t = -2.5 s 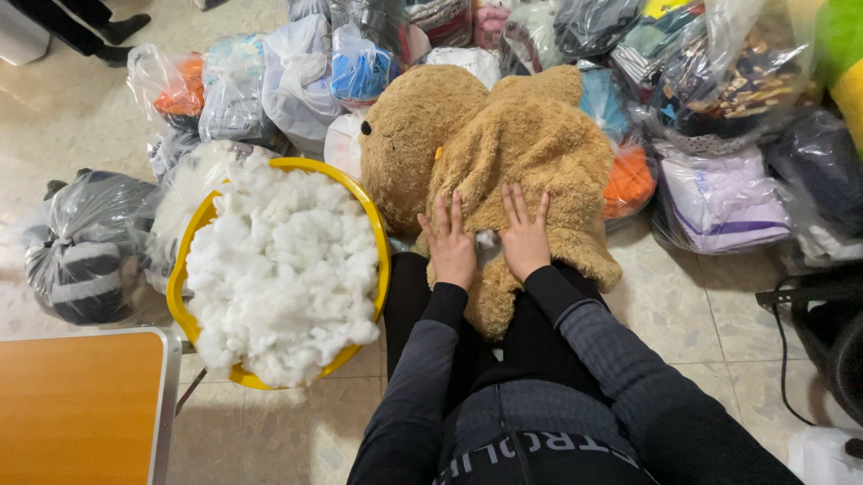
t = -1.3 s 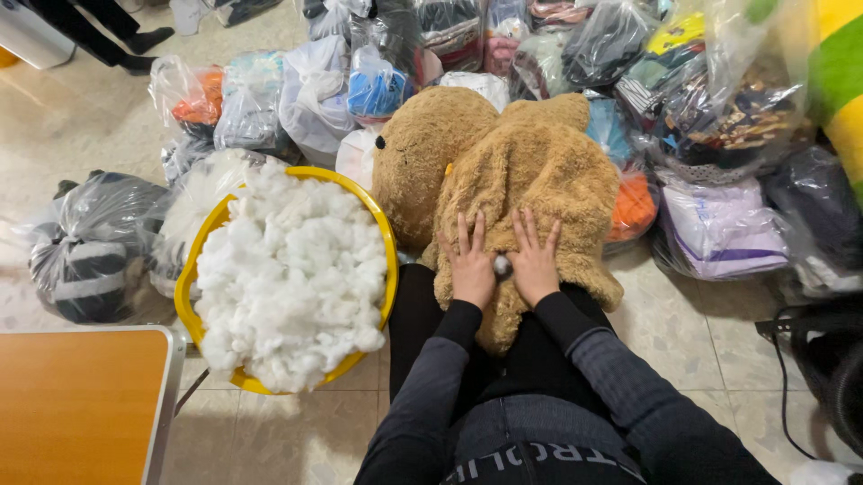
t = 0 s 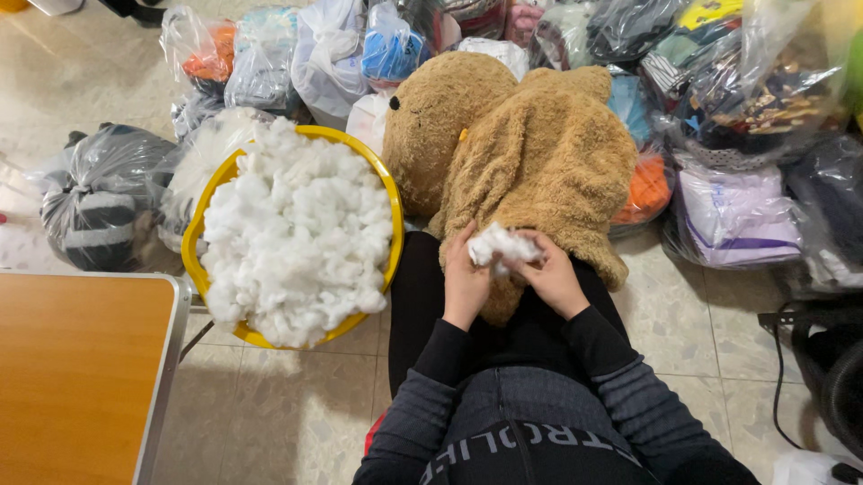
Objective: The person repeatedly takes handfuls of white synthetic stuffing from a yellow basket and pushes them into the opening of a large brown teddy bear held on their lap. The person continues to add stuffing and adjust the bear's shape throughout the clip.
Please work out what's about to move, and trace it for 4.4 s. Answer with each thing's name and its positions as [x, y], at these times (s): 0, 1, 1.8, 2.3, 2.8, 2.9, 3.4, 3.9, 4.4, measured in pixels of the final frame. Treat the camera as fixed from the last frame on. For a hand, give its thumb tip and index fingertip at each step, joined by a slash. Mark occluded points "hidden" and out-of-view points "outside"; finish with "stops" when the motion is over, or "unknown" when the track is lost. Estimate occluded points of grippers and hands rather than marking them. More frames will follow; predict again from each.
clump of white stuffing: [502, 247] [478, 245] hidden hidden hidden hidden hidden hidden hidden
left hand: [494, 254]/[487, 232] [464, 257]/[468, 234] [310, 238]/[295, 226] [317, 235]/[289, 219] [488, 256]/[491, 238] [498, 262]/[506, 244] [500, 269]/[505, 253] [493, 273]/[488, 261] [496, 282]/[486, 286]
right hand: [509, 262]/[513, 238] [520, 262]/[512, 241] [486, 274]/[475, 269] [475, 278]/[463, 264] [503, 265]/[498, 247] [515, 261]/[512, 244] [528, 256]/[524, 241] [503, 265]/[510, 255] [509, 282]/[519, 285]

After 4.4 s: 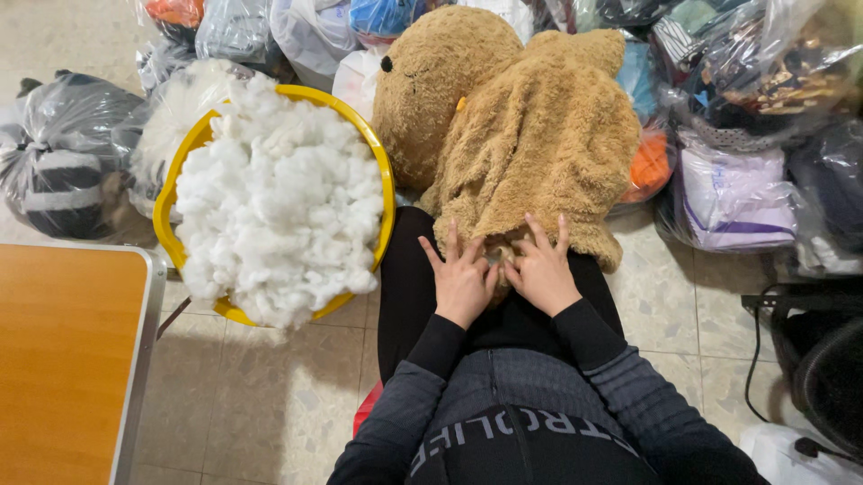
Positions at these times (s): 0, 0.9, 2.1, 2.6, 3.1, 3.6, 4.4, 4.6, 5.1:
small tuft of white stuffing: hidden [504, 237] [499, 244] [475, 242] [278, 240] hidden hidden hidden hidden
left hand: [494, 268]/[484, 271] [488, 272]/[485, 256] [486, 265]/[488, 247] [465, 257]/[459, 245] [290, 239]/[274, 232] [207, 241]/[191, 242] [281, 223]/[256, 207] [275, 220]/[254, 204] [337, 275]/[270, 241]
right hand: [508, 267]/[517, 269] [515, 232]/[512, 232] [494, 264]/[511, 236] [495, 269]/[500, 235] [444, 279]/[438, 254] [314, 289]/[288, 260] [308, 254]/[287, 225] [307, 253]/[286, 223] [350, 276]/[317, 213]

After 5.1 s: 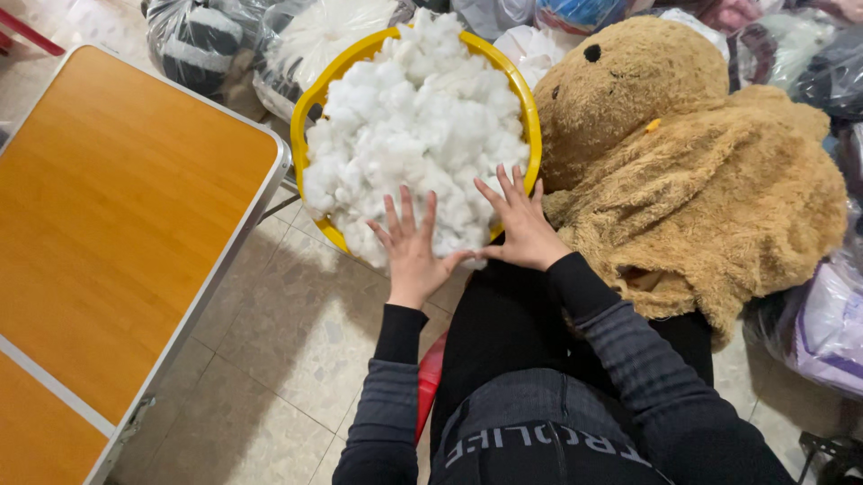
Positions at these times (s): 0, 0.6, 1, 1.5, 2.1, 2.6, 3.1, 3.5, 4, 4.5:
large brown teddy bear: [685, 175] [685, 175] [685, 175] [683, 178] [675, 179] [722, 157] outside outside [781, 131] [781, 131]
left hand: [469, 250]/[429, 192] [474, 233]/[437, 171] [470, 254]/[443, 186] [615, 295]/[603, 222] [617, 281]/[607, 239] [671, 214]/[666, 185] [850, 145]/outside [758, 180]/[790, 160] [602, 203]/[611, 172] [385, 180]/[352, 163]
right hand: [478, 256]/[479, 182] [479, 230]/[483, 166] [597, 235]/[648, 183] [706, 242]/[802, 227] [778, 237]/[794, 230] outside outside [845, 233]/outside [770, 196]/[828, 200] [509, 143]/[524, 104]

